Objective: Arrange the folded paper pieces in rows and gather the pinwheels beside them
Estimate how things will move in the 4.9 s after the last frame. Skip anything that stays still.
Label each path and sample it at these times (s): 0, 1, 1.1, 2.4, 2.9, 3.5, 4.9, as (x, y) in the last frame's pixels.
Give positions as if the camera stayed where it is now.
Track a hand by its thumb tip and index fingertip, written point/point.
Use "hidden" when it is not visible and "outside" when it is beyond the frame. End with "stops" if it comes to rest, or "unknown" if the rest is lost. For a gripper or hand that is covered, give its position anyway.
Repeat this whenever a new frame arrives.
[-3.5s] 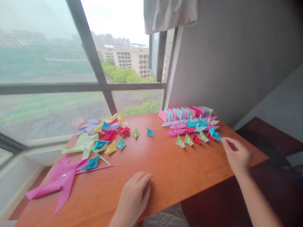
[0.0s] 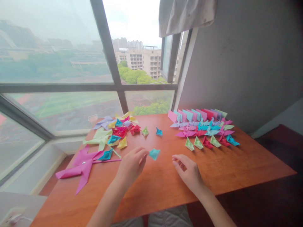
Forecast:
light blue paper boat: (154, 154) (208, 144) (236, 136) (239, 138) stops
left hand: (145, 155)/(149, 157) (150, 168)/(155, 164) (149, 171)/(154, 168) (150, 171)/(154, 170) (151, 170)/(155, 169) (151, 170)/(155, 169) (144, 149)/(147, 146)
right hand: (176, 162)/(172, 159) (220, 150)/(218, 147) (248, 143)/(248, 140) (247, 142)/(245, 141) (246, 143)/(245, 141) (246, 143)/(245, 140) (227, 142)/(224, 139)

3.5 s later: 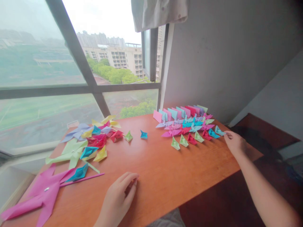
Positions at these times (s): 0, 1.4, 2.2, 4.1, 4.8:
light green paper boat: (129, 137) (129, 137) (137, 146) hidden hidden
left hand: (135, 183)/(140, 180) (127, 159)/(130, 154) (129, 149)/(133, 151) (136, 182)/(141, 181) (135, 183)/(141, 180)
right hand: (225, 135)/(224, 133) (209, 138)/(206, 135) (167, 164)/(163, 163) unknown

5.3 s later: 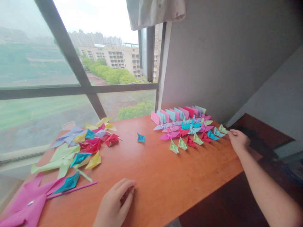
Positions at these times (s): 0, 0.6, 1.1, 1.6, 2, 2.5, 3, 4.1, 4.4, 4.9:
blue paper boat: (141, 138) (141, 138) (140, 139) (140, 171) (147, 195) (146, 197) (175, 172) (182, 153) stops
left hand: (132, 190)/(137, 188) (132, 191)/(137, 190) (129, 193)/(136, 189) (123, 184)/(125, 174) (137, 196)/(141, 192) (137, 197)/(141, 199) (136, 195)/(139, 194) (135, 195)/(139, 194) (135, 194)/(139, 193) (98, 176)/(101, 171)

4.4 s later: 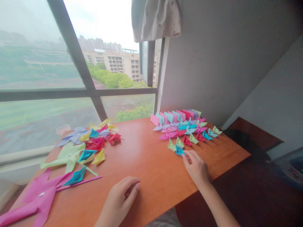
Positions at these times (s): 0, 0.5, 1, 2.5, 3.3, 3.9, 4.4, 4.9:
yellow paper boat: (99, 158) (99, 158) (103, 159) (196, 148) (188, 148) stops
left hand: (138, 186)/(141, 186) (105, 169)/(107, 165) (99, 165)/(100, 169) (137, 186)/(142, 180) (137, 186)/(143, 181) (137, 186)/(143, 183) (134, 183)/(140, 180) (80, 161)/(82, 156)
right hand: (185, 156)/(184, 153) (161, 167)/(156, 165) (159, 170)/(154, 168) (203, 153)/(201, 151) (194, 155)/(192, 152) (183, 161)/(180, 160) (181, 163)/(178, 161) (166, 167)/(161, 167)

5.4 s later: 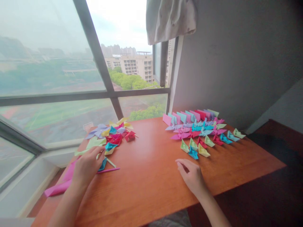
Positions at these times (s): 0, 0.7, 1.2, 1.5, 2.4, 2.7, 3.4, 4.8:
blue paper boat: (110, 146) (107, 145) (147, 172) (155, 181) (218, 149) (213, 150) stops
left hand: (103, 151)/(104, 150) (102, 148)/(104, 146) (139, 173)/(142, 173) (147, 182)/(152, 182) (148, 181)/(151, 179) (148, 181)/(151, 180) (148, 181)/(151, 180) (91, 174)/(93, 169)
right hand: (180, 163)/(175, 164) (179, 164)/(175, 164) (171, 171)/(167, 170) (163, 180)/(159, 181) (226, 155)/(225, 153) (220, 155)/(218, 154) (218, 153)/(216, 152) (177, 171)/(173, 170)

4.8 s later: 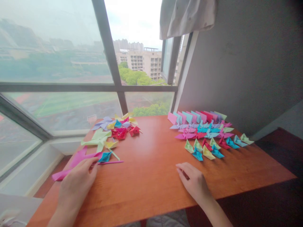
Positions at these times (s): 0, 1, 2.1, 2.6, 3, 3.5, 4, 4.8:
blue paper boat: (105, 158) (161, 179) (228, 153) stops
left hand: (96, 164)/(98, 159) (151, 179)/(156, 181) (150, 179)/(154, 177) (150, 180)/(155, 178) (150, 180)/(155, 178) (149, 176)/(154, 176) (118, 145)/(119, 141) (117, 145)/(117, 144)
right hand: (180, 170)/(176, 168) (169, 177)/(167, 178) (236, 158)/(236, 157) (232, 156)/(231, 155) (231, 156)/(231, 154) (193, 159)/(189, 156) (174, 165)/(169, 165) (174, 165)/(169, 165)

